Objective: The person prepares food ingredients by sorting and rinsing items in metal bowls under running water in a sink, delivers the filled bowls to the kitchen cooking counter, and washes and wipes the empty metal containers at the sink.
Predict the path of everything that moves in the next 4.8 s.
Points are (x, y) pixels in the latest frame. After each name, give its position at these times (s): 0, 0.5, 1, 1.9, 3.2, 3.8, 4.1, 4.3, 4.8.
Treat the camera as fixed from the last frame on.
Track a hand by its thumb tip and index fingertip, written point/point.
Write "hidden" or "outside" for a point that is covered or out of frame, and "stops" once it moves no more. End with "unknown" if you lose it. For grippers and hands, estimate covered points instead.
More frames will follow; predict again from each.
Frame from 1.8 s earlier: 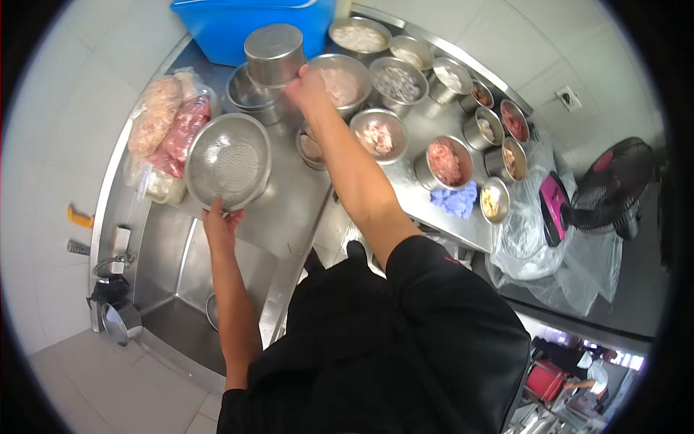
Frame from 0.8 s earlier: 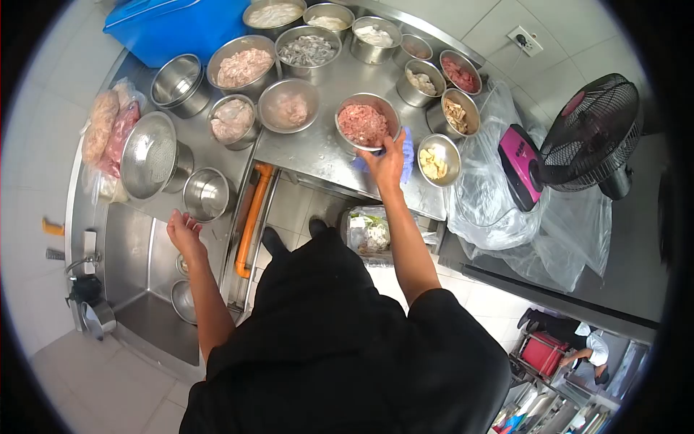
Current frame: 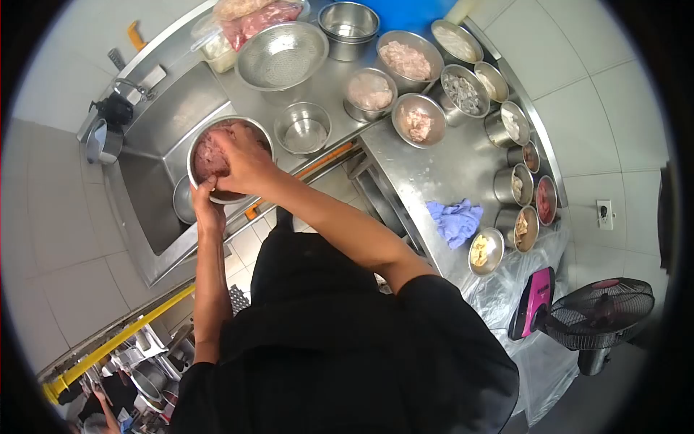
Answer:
wide steel pot: (230, 158) (233, 156) (242, 143) (233, 138) (244, 141) (241, 142) (240, 140) (238, 136) (244, 136)
left hand: (209, 176)/(211, 159) (190, 158)/(216, 151) (202, 143)/(223, 137) (198, 142)/(206, 141) (208, 145)/(213, 138) (207, 149)/(213, 141) (208, 138)/(206, 125) (206, 134)/(205, 131) (208, 136)/(219, 133)
right hand: (226, 169)/(221, 138) (213, 160)/(211, 150) (284, 125)/(287, 121) (211, 145)/(218, 148) (243, 116)/(238, 122) (289, 120)/(295, 117) (226, 140)/(227, 128) (213, 152)/(226, 153) (230, 131)/(226, 141)

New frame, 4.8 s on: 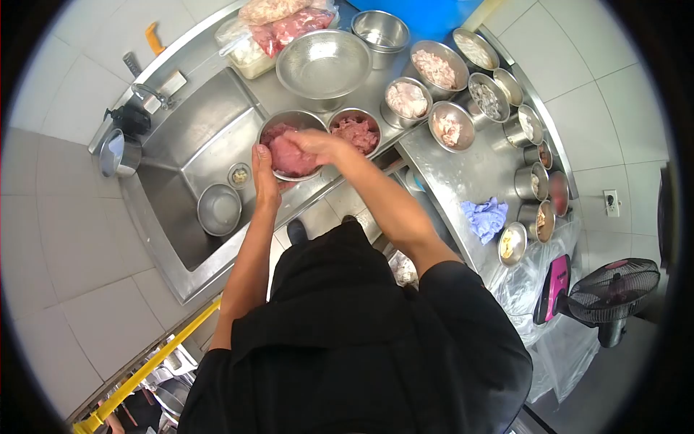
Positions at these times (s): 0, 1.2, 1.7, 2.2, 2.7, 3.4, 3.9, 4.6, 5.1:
wide steel pot: (294, 144) (285, 144) (296, 141) (286, 139) (292, 134) (283, 138) (276, 133) (230, 166) (228, 159)
left hand: (262, 144)/(266, 142) (266, 148)/(245, 125) (277, 149)/(257, 130) (251, 145)/(259, 135) (253, 143)/(262, 131) (246, 146)/(253, 134) (272, 149)/(239, 131) (209, 182)/(210, 185) (222, 169)/(226, 168)
right hand: (281, 139)/(275, 150) (267, 133)/(269, 125) (293, 113)/(283, 117) (342, 126)/(347, 117) (266, 130)/(267, 121) (263, 135)/(262, 129) (266, 160)/(262, 148) (340, 161)/(329, 139) (350, 125)/(360, 114)

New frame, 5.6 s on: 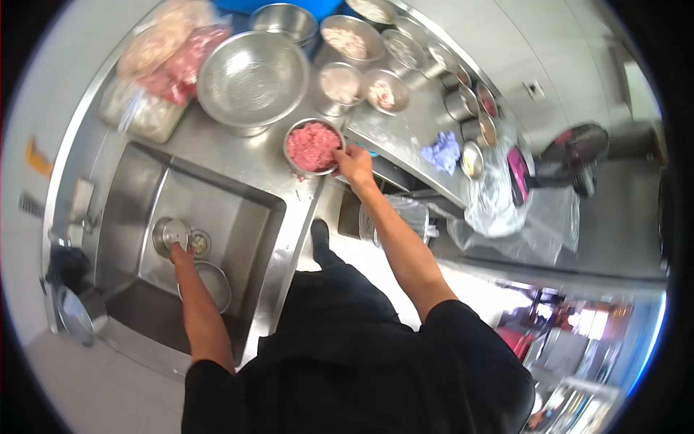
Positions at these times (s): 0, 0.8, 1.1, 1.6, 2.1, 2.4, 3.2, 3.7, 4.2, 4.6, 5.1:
small steel pot: (314, 146) (345, 201) (396, 183) (411, 194) (473, 281) (489, 374) (474, 405) (498, 396) stops
wide steel pot: (171, 237) hidden hidden hidden hidden hidden hidden hidden hidden hidden (166, 252)
blue cloth: (441, 152) (441, 149) (444, 189) (449, 176) (462, 323) (485, 393) (420, 433) (414, 422) (403, 403) (416, 382) (421, 319)
left hand: (173, 231)/(176, 232) (337, 217)/(332, 197) (394, 202)/(392, 187) (404, 205)/(399, 191) (462, 288)/(462, 282) (489, 365)/(493, 359) (476, 399)/(478, 397) (498, 394)/(497, 391) (449, 341)/(449, 336) (422, 324)/(420, 316) (472, 318)/(480, 302)
right hand: (336, 150)/(337, 158) (442, 150)/(447, 148) (448, 192)/(448, 187) (452, 182)/(456, 179) (464, 311)/(471, 312) (496, 388)/(502, 377) outside (412, 433)/(419, 427) (414, 400)/(406, 403) (422, 374)/(421, 375) (423, 311)/(425, 304)

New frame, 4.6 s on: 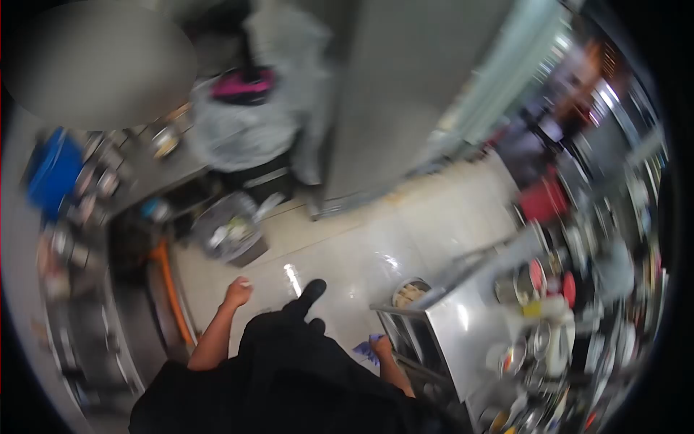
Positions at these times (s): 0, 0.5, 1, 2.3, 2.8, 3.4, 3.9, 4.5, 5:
blue cloth: (369, 349) (243, 280) (167, 211) (148, 151) (148, 151) (148, 151) (148, 151) (157, 152) (114, 154)
steel pot of brown strips: (172, 111) (172, 111) (172, 111) (167, 111) (133, 119) (120, 167) (115, 170) (114, 173) (118, 177)
left hand: (253, 285)/(249, 278) (99, 251)/(91, 238) unknown
right hand: (368, 336)/(376, 337) (237, 272)/(249, 264) (166, 203)/(177, 198) (179, 120)/(181, 117) (150, 133)/(146, 129) (136, 164)/(132, 158) (123, 169)/(117, 167) (167, 155)/(171, 146) (126, 154)/(126, 150)

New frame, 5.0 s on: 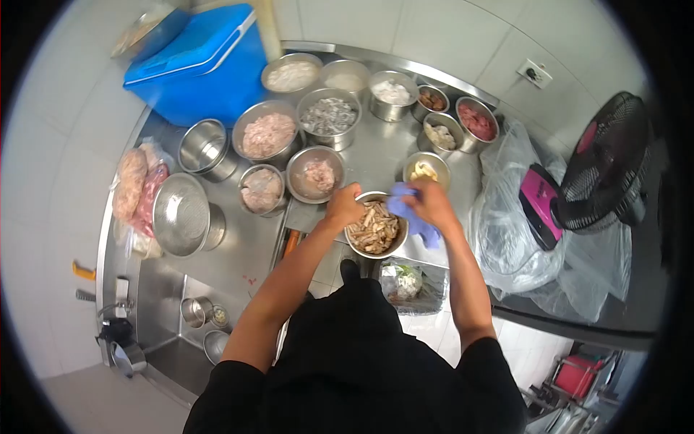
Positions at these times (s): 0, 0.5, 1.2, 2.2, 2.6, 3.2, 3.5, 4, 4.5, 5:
blue cloth: (413, 214) (391, 245) (413, 229) (468, 248) (470, 375) outside outside outside (427, 399) (376, 394)
steel pot of brown strips: (375, 226) (381, 222) (394, 229) (444, 275) (462, 365) (488, 414) outside outside stops
left hand: (360, 203)/(357, 195) (347, 210)/(344, 209) (359, 210)/(357, 205) (368, 263)/(372, 236) (428, 345)/(444, 324) (482, 422)/(493, 406) (436, 376)/(443, 363) (398, 384)/(397, 370) (429, 382)/(426, 378) (385, 369)/(386, 365)
right hand: (407, 196)/(409, 187) (399, 231)/(407, 222) (412, 220)/(416, 204) (452, 242)/(430, 232) (478, 350)/(463, 337) (483, 431)/(481, 431) outside outside (441, 406)/(437, 398) (471, 406)/(473, 405)

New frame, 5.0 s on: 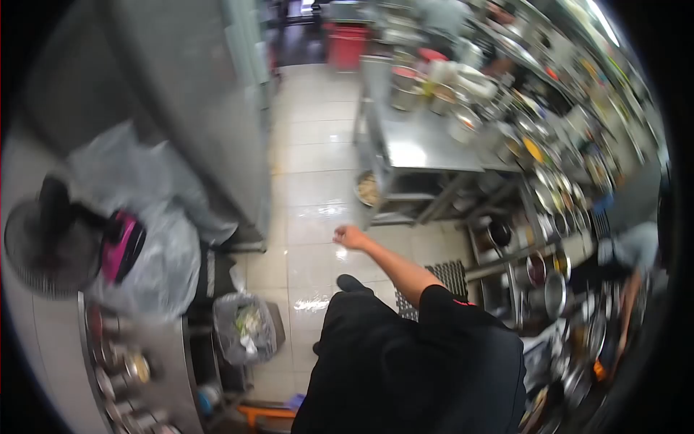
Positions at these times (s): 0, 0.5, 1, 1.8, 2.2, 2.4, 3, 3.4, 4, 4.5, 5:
blue cloth: (296, 404) (339, 334) (380, 257) (443, 222) (455, 215) (461, 211) (476, 202) (446, 280) (393, 280) (252, 346) (159, 354)
steel bowl of chopped vegetables: (465, 120) (467, 115) (484, 128) (601, 181) (592, 169) (585, 170) hidden hidden hidden hidden hidden
left hand: (278, 390)/(283, 381) (322, 300)/(326, 302) (385, 246)/(384, 254) (454, 218)/(449, 227) (488, 187)/(483, 196) (492, 181)/(487, 189) (478, 194)/(475, 205) (439, 278)/(434, 287) (406, 329)/(391, 332) (399, 385)/(397, 385) outside
right hand: (334, 238)/(337, 230) (469, 121)/(467, 128) (496, 135)/(494, 137) (601, 183)/(600, 187) (592, 172)/(591, 174) (585, 170)/(584, 172) (588, 162)/(585, 164) (537, 124)/(533, 122) (371, 266)/(372, 288) (226, 338)/(234, 351) (152, 359)/(143, 343)

